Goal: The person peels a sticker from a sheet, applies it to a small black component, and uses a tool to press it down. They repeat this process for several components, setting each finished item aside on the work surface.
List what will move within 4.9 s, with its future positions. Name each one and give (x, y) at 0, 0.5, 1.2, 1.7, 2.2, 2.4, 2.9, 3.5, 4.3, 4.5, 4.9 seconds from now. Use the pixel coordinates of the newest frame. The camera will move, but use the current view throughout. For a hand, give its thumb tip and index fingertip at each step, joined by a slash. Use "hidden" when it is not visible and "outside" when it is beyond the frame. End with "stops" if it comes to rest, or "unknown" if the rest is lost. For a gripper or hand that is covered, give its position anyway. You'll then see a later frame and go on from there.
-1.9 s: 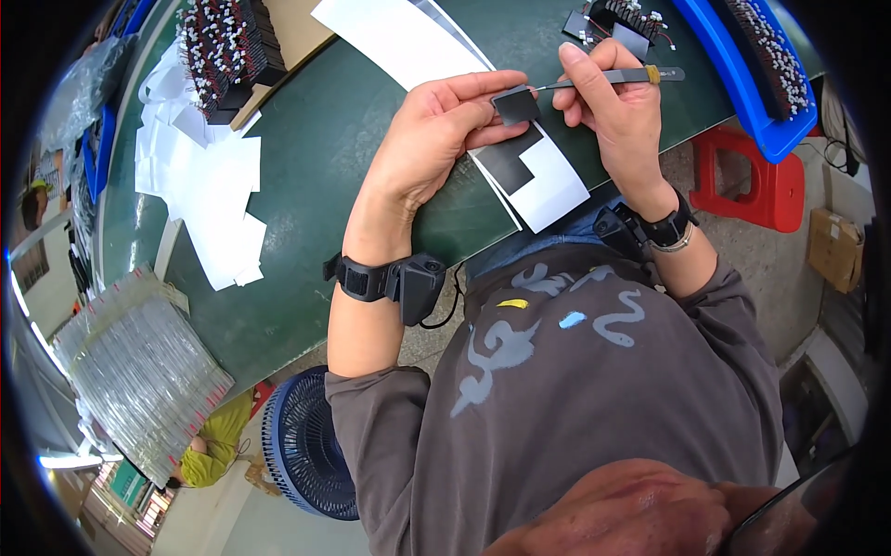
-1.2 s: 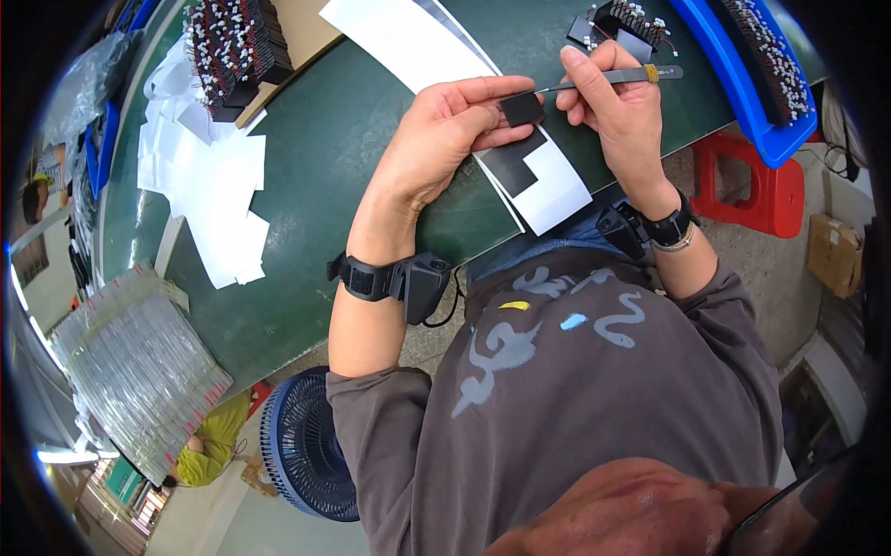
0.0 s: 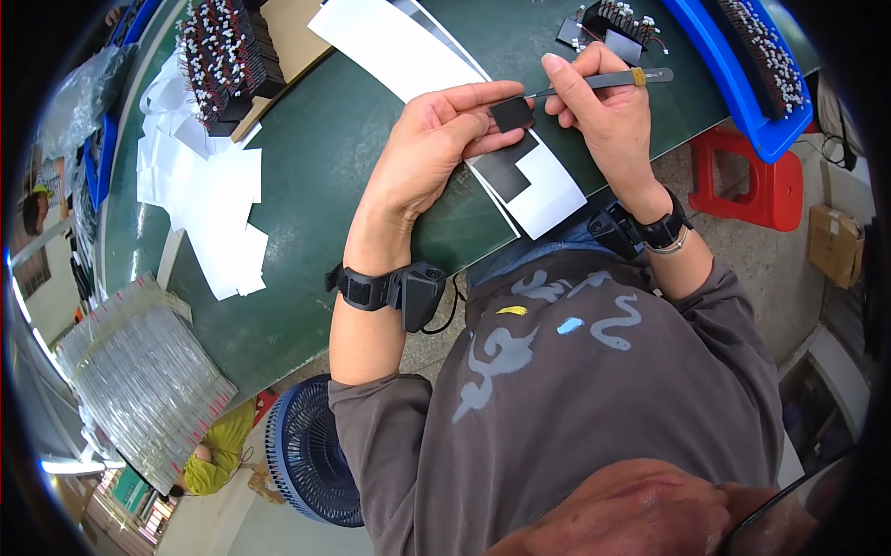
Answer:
black tweezers with yellow band: (604, 81) (608, 101) (655, 107) (656, 105) (653, 114) (651, 117) (651, 116) (678, 127) (671, 126) (674, 130) (678, 94)
small black wired component: (511, 114) (503, 121) (620, 60) (608, 60) (612, 79) (609, 78) hidden hidden hidden hidden hidden
stack of stickered black components: (617, 47) (617, 47) (617, 47) (609, 64) (613, 81) (614, 81) (603, 79) (596, 65) outside outside outside
left hand: (493, 114)/(515, 91) (505, 100)/(514, 92) (622, 22)/(620, 20) (555, 51)/(578, 33) (542, 63)/(552, 34) (591, 61)/(575, 17) (598, 109)/(619, 41) (562, 45)/outside (284, 10)/outside (272, 22)/outside (600, 35)/(628, 3)
right hand: (550, 66)/(565, 88) (573, 77)/(572, 98) (619, 91)/(640, 80) (613, 96)/(636, 80) (608, 110)/(645, 94) (606, 111)/(645, 95) (608, 114)/(640, 97) (648, 100)/(656, 94) (645, 106)/(652, 105) (644, 107)/(651, 105) (661, 69)/(676, 69)

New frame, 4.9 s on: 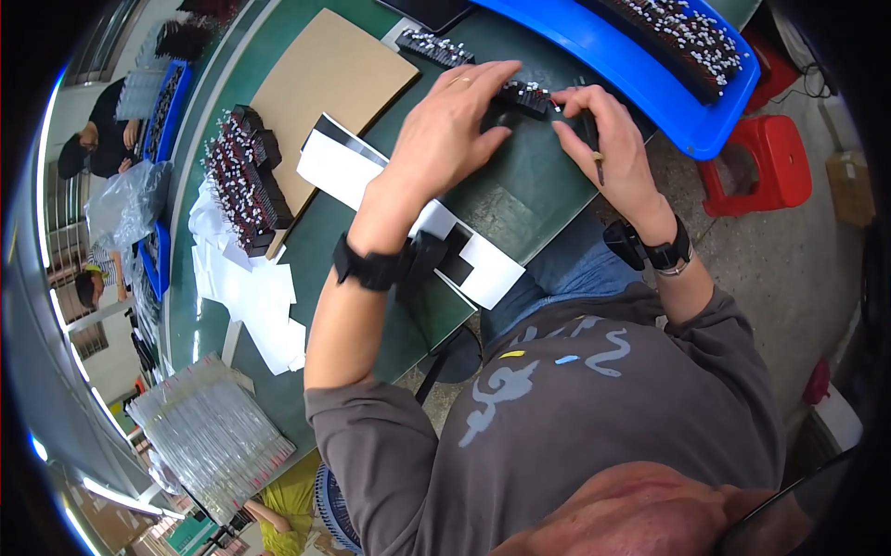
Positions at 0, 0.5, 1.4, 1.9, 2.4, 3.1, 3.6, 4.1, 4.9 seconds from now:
black tweezers with yellow band: (592, 136) (595, 163) (563, 172) (564, 182) (540, 182) (519, 237) (516, 234) (513, 147) (509, 151)
stack of black components with red wires: (522, 99) (516, 142) (485, 179) (481, 197) (392, 223) (406, 222) (405, 219) (413, 227) (425, 223)
black rectangular sticker: hidden hidden hidden hidden (458, 273) (458, 273) (459, 270) (457, 195) (456, 203)
left hand: (503, 116)/(515, 73) (512, 156)/(512, 122) (466, 179)/(488, 188) (507, 204)/(496, 160) (424, 199)/(420, 162) (454, 208)/(444, 174) (453, 207)/(444, 172) (467, 218)/(453, 179) (475, 222)/(461, 183)
right hand: (571, 119)/(581, 113) (551, 166)/(570, 150) (521, 187)/(537, 165) (528, 195)/(538, 174) (510, 199)/(512, 203) (476, 251)/(492, 246) (476, 252)/(494, 246) (498, 134)/(498, 159) (484, 140)/(496, 166)

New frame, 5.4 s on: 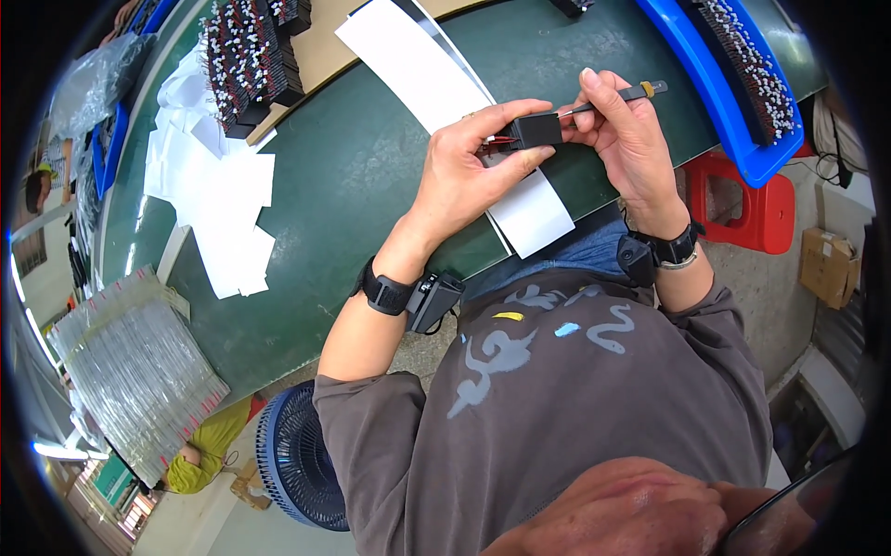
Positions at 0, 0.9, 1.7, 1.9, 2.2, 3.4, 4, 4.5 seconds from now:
black tweezers with yellow band: (613, 99) (616, 95) (595, 150) (605, 148) (645, 134) (594, 131) (593, 166) (615, 103)
stack of black components with red wires: (526, 133) (527, 132) (519, 132) (514, 129) (498, 111) (498, 106) (499, 107) (523, 129)
small black wired component: (537, 129) (538, 129) (531, 129) (534, 126) (592, 113) (592, 113) (592, 113) hidden
black rectangular sticker: (539, 129) (538, 129) (531, 128) (534, 126) (594, 115) hidden hidden hidden
black rectangular sticker: hidden hidden hidden hidden (515, 164) (515, 164) (513, 162) (539, 127)
left hand: (542, 157)/(541, 107) (546, 158)/(544, 112) (539, 152)/(535, 109) (538, 150)/(532, 107) (530, 130)/(519, 90) (526, 119)/(514, 86) (527, 123)/(515, 88) (538, 149)/(534, 108)
right hand: (591, 77)/(595, 109) (588, 75)/(597, 111) (553, 142)/(559, 133) (568, 143)/(576, 129) (610, 125)/(616, 106) (541, 140)/(553, 140) (552, 162)/(560, 165) (601, 84)/(589, 106)

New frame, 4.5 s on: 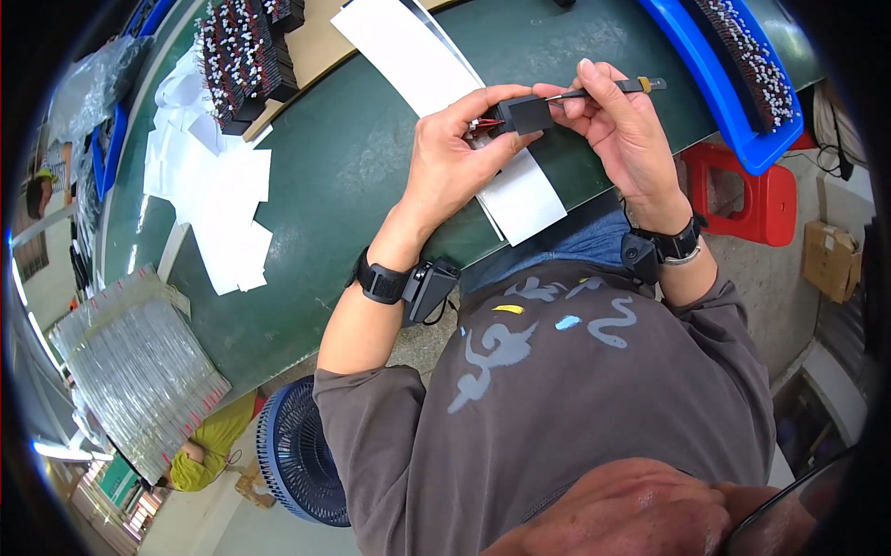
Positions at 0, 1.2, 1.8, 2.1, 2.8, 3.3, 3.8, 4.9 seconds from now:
black tweezers with yellow band: (607, 89) (604, 90) (571, 145) (582, 131) (667, 145) (554, 142) (554, 136) (595, 91)
stack of black components with red wires: (515, 118) (508, 119) (495, 123) (507, 120) (484, 97) (487, 91) (489, 90) (505, 117)
small black wired component: (526, 114) (518, 115) (506, 120) (520, 117) (583, 100) (583, 100) (583, 100) hidden
black rectangular sticker: (530, 115) (520, 115) (507, 120) (520, 117) (583, 100) (583, 100) (583, 100) hidden
black rectangular sticker: (482, 171) (482, 171) (482, 171) (482, 171) (482, 171) (482, 171) (482, 170) (515, 114)
left hand: (530, 137)/(525, 97) (530, 140)/(524, 98) (528, 142)/(517, 102) (526, 143)/(519, 100) (505, 114)/(495, 81) (510, 108)/(500, 80) (511, 106)/(501, 79) (525, 137)/(516, 95)
right hand: (592, 70)/(581, 93) (580, 73)/(578, 98) (552, 126)/(550, 112) (554, 131)/(551, 118) (617, 119)/(602, 105) (502, 144)/(517, 149) (501, 142)/(520, 148) (578, 68)/(565, 90)

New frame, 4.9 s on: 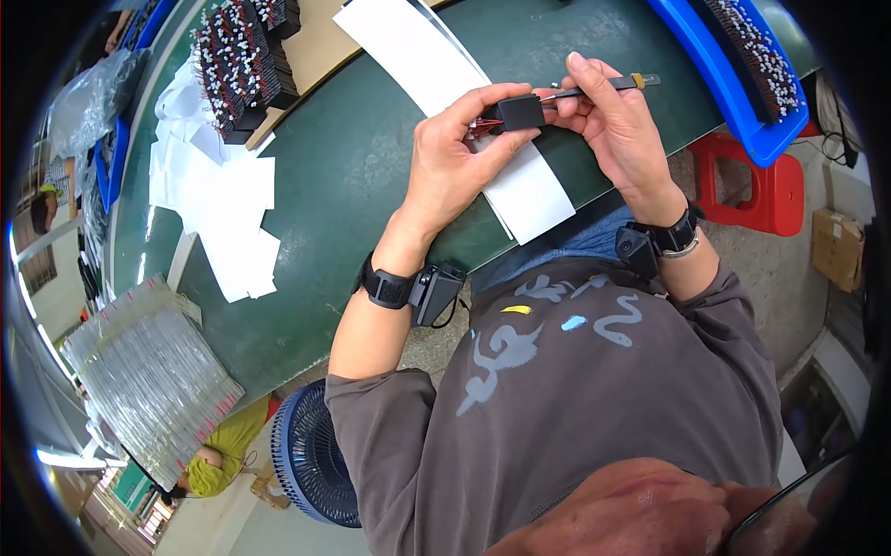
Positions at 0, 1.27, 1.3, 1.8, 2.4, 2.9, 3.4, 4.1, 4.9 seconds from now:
black tweezers with yellow band: (601, 86) (602, 86) (602, 86) (600, 86) (662, 125) (549, 162) (580, 128) (568, 228) (596, 82)
stack of black components with red wires: (511, 115) (511, 115) (511, 115) (510, 116) (505, 111) (488, 115) (502, 109) (326, 76) (291, 74)
small black wired component: (521, 113) (521, 112) (521, 112) (520, 112) (515, 107) (500, 108) (513, 105) (583, 88) (583, 88)
white backing sheet with few stickers: (459, 95) (459, 95) (459, 95) (459, 95) (459, 95) (459, 95) (459, 95) (459, 115) (422, 117)
black rectangular sticker: (521, 113) (521, 112) (521, 113) (520, 113) (515, 107) (499, 109) (514, 106) (584, 91) hidden
left hand: (532, 135)/(521, 93) (532, 137)/(523, 92) (532, 137)/(523, 92) (529, 137)/(525, 91) (528, 130)/(516, 90) (515, 125)/(501, 88) (521, 126)/(505, 88) (333, 66)/(308, 57) (294, 62)/(268, 54)
right hand: (584, 63)/(570, 86) (583, 61)/(571, 86) (584, 62)/(572, 87) (579, 62)/(573, 89) (621, 87)/(598, 74) (529, 157)/(512, 118) (544, 129)/(547, 114) (554, 217)/(564, 216) (537, 101)/(568, 96)

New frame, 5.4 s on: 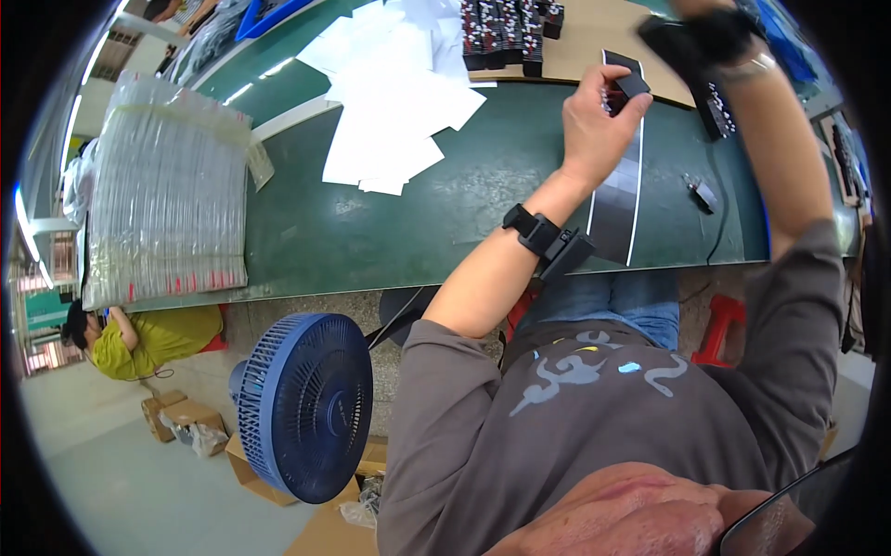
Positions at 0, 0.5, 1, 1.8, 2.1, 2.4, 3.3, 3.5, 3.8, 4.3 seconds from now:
black tweezers with yellow band: (578, 113) (415, 84) (657, 293) (715, 252) (711, 249) (710, 251) (710, 247) (711, 250) (735, 267) (731, 219)
stack of black components with red wires: (626, 90) (635, 102) (642, 112) (673, 193) (674, 195) (673, 195) (674, 195) (674, 195) (670, 203) (672, 212)
white backing sheet with few stickers: (513, 103) (393, 87) (432, 75) hidden hidden hidden hidden hidden hidden hidden
full sheet of black stickers: (620, 164) (620, 164) (633, 176) (661, 169) stops
black rectangular sticker: hidden hidden hidden (663, 247) (663, 247) (663, 247) (663, 247) (664, 247) (692, 259) (687, 214)
left hand: (649, 98)/(629, 78) (643, 145)/(637, 108) (653, 127)/(647, 101) (682, 214)/(683, 185) (682, 216)/(683, 187) (681, 214)/(682, 187) (682, 215)/(683, 188) (681, 215)/(682, 188) (673, 218)/(679, 191) (670, 225)/(681, 198)
right hand: outside (401, 95)/(405, 78) (637, 299)/(654, 284) (692, 242)/(692, 243) (680, 239)/(688, 248) (679, 238)/(688, 250) (678, 234)/(687, 248) (681, 237)/(687, 248) (719, 255)/(719, 259) (726, 199)/(720, 221)

